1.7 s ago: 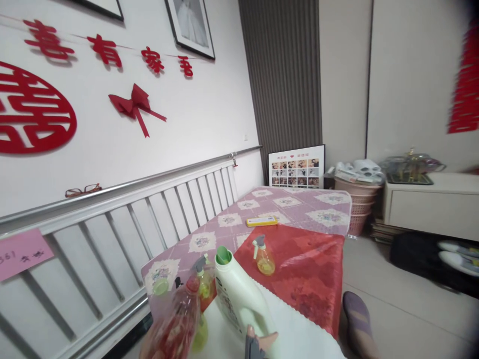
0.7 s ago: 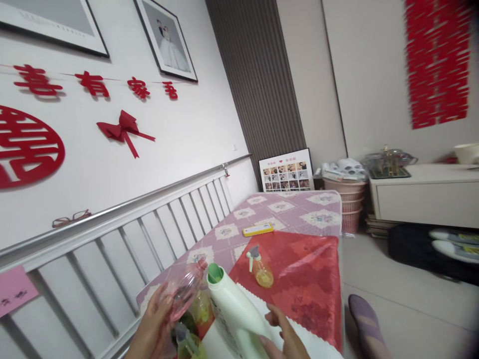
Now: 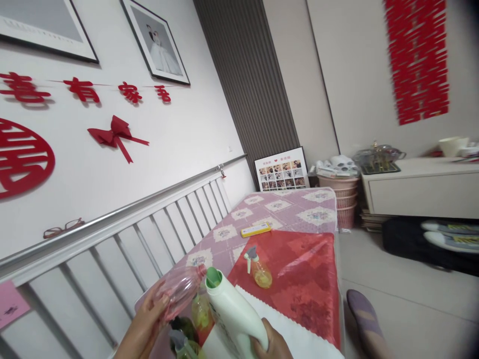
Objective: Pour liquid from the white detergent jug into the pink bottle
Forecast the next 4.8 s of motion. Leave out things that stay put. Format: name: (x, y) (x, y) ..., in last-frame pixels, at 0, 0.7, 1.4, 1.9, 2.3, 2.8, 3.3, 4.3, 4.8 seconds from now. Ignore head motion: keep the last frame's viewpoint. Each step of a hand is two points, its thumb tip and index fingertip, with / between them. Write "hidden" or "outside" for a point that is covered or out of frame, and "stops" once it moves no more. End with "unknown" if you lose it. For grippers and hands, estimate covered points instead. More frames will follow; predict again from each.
clear pink bottle: (180, 288) (179, 285) (178, 282) (179, 280) (179, 279) (180, 278) stops
left hand: (168, 289)/(166, 277) (169, 282)/(162, 272) (171, 276)/(162, 266) (172, 274)/(162, 263) (172, 274)/(161, 261) (172, 273)/(161, 259) stops

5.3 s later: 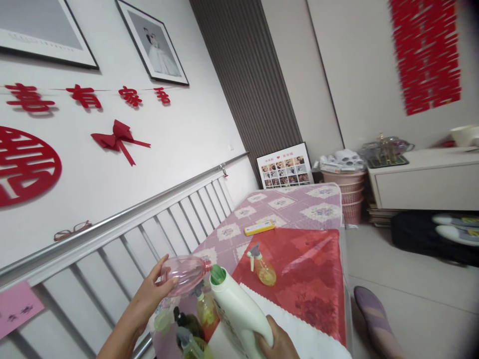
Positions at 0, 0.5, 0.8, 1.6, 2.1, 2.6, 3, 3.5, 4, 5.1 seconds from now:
clear pink bottle: (184, 274) (184, 273) (185, 272) (185, 272) (186, 270) (186, 270) (187, 269) (186, 267) (187, 265) (189, 259)
left hand: (177, 271)/(166, 256) (178, 270)/(167, 255) (179, 270)/(167, 254) (180, 269)/(167, 252) (180, 268)/(168, 251) (180, 268)/(168, 250) (181, 267)/(169, 248) (181, 266)/(170, 247) (180, 263)/(170, 245) (185, 259)/(176, 235)

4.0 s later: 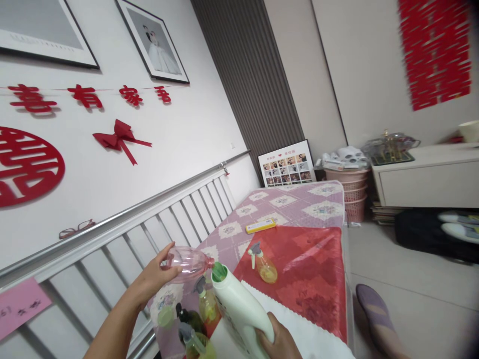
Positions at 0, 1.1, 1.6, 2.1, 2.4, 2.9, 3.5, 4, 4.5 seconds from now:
clear pink bottle: (189, 262) (191, 257) (196, 252) (205, 253) (194, 261) outside outside outside outside
white detergent jug: (240, 311) (240, 312) (240, 313) (240, 313) (240, 314) (236, 315) (236, 321) stops
gray and pink spray head: hidden hidden hidden hidden hidden outside outside (261, 351) (219, 324)
left hand: (181, 261)/(172, 243) (186, 257)/(178, 233) (191, 255)/(190, 226) (201, 261)/(207, 225) (190, 270)/(182, 237) outside outside outside outside
right hand: (259, 326)/(259, 330) (258, 326)/(260, 332) (258, 326)/(260, 332) (259, 326)/(260, 331) (258, 327)/(260, 331) (256, 333)/(257, 327) outside outside/(265, 356) (221, 334)/(229, 312)

